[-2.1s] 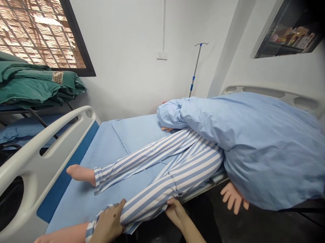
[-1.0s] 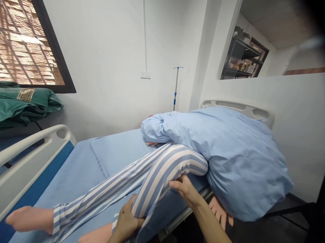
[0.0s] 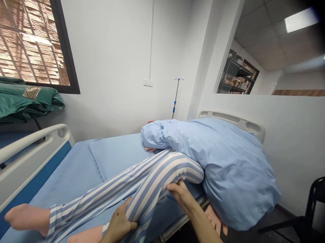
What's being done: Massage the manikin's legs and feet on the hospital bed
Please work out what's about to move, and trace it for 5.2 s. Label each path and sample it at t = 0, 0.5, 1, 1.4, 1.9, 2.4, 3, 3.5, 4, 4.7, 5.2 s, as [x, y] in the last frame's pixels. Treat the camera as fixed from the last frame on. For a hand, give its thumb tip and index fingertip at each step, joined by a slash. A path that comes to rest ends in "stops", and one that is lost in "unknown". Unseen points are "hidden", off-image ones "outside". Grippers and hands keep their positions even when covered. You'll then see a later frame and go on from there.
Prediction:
manikin in striped pajamas: [168, 169] [161, 185] [159, 198] [159, 199] [164, 185] [172, 163] [171, 166] [166, 174] [163, 188] [159, 199] [155, 202]
right hand: [168, 186]/[167, 173] [149, 215]/[148, 205] [145, 235]/[142, 228] [145, 236]/[142, 228] [157, 217]/[153, 203] [178, 183]/[173, 173] [176, 184]/[174, 173] [163, 198]/[160, 187] [150, 216]/[144, 212] [142, 229]/[137, 222] unknown

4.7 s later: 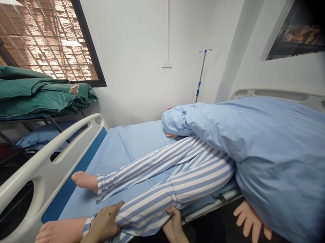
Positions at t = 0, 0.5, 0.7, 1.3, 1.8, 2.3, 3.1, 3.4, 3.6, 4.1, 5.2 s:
manikin in striped pajamas: [183, 185] [179, 187] [174, 185] [174, 184] [175, 183] [174, 185] [173, 188] [174, 186] [171, 185] [170, 184] [163, 178]
left hand: [112, 227]/[124, 202] [113, 221]/[122, 201] [112, 223]/[121, 204] [109, 219]/[115, 203] [111, 220]/[119, 201] [116, 225]/[117, 207] [116, 229]/[118, 208] [116, 226]/[120, 203] [115, 202]/[119, 195] [114, 168]/[116, 172] [112, 196]/[117, 193]

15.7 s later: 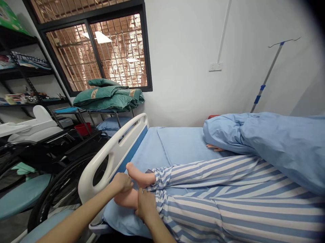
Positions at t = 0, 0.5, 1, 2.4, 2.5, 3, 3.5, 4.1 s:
manikin in striped pajamas: [219, 204] [221, 204] [221, 202] [217, 187] [217, 187] [210, 183] [208, 181] [211, 181]
left hand: [133, 183]/[128, 184] [123, 182]/[124, 183] unknown
right hand: [139, 212]/[140, 193] [139, 213]/[141, 193] [139, 212]/[140, 194] [136, 203]/[143, 173] unknown

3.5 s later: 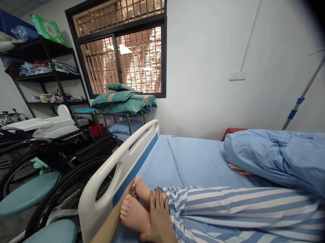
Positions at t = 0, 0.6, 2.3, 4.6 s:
manikin in striped pajamas: [246, 226] [249, 226] [254, 229] outside
left hand: [133, 200]/[132, 202] [134, 202]/[134, 202] [133, 200]/[137, 200] [182, 234]/[178, 231]

